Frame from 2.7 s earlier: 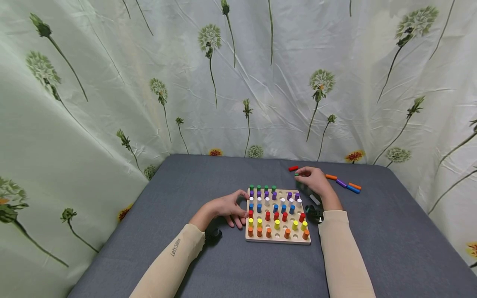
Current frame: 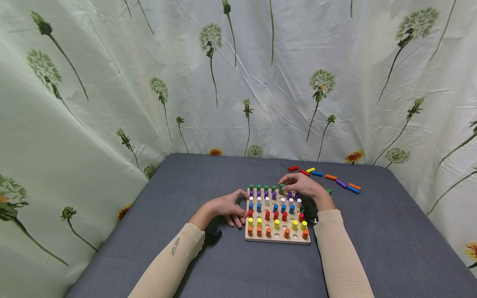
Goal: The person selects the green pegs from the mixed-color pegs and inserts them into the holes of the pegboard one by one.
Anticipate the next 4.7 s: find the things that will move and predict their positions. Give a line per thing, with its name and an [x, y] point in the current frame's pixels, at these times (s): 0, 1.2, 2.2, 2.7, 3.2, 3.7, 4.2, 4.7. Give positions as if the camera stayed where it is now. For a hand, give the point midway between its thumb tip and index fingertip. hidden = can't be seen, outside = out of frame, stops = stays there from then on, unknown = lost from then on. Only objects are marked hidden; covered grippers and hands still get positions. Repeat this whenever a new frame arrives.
green peg: [329, 191] [329, 191] [329, 191] [329, 191] [329, 191] [329, 191] [326, 193] [314, 177]
right hand: [280, 188] [280, 186] [314, 170] [325, 177] [333, 188] [331, 192] [329, 191] [313, 178]

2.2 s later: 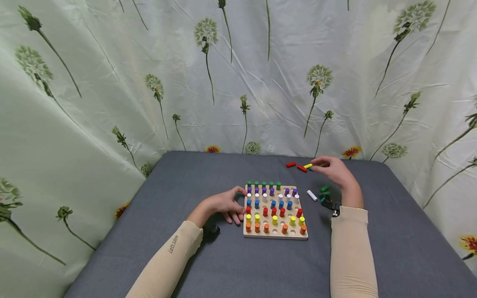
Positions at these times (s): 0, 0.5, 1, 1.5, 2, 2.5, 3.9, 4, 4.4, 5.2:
green peg: [325, 188] [325, 188] [325, 188] [325, 188] [324, 189] [312, 173] [292, 174] [291, 175] [288, 178] [286, 185]
right hand: [311, 166] [322, 173] [330, 184] [329, 188] [326, 187] [310, 175] [291, 174] [289, 175] [287, 179] [285, 184]

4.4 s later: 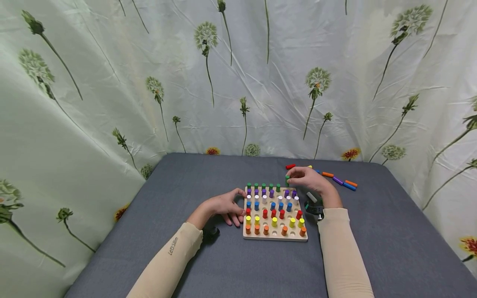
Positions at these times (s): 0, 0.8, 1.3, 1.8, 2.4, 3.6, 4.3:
right hand: [286, 181] [285, 186] [285, 187] [287, 184] [300, 173] [330, 192] [330, 197]

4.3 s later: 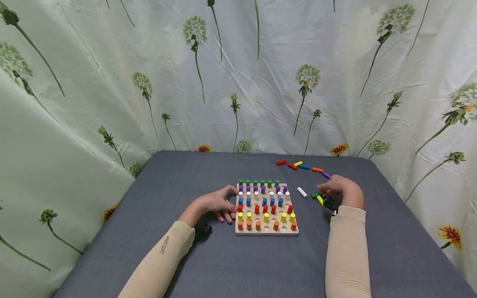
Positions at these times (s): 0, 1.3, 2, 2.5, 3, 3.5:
green peg: [316, 195] [313, 191] [297, 173] [293, 175] [288, 177] [284, 182]
right hand: [320, 192] [309, 189] [294, 177] [291, 175] [285, 178] [283, 181]

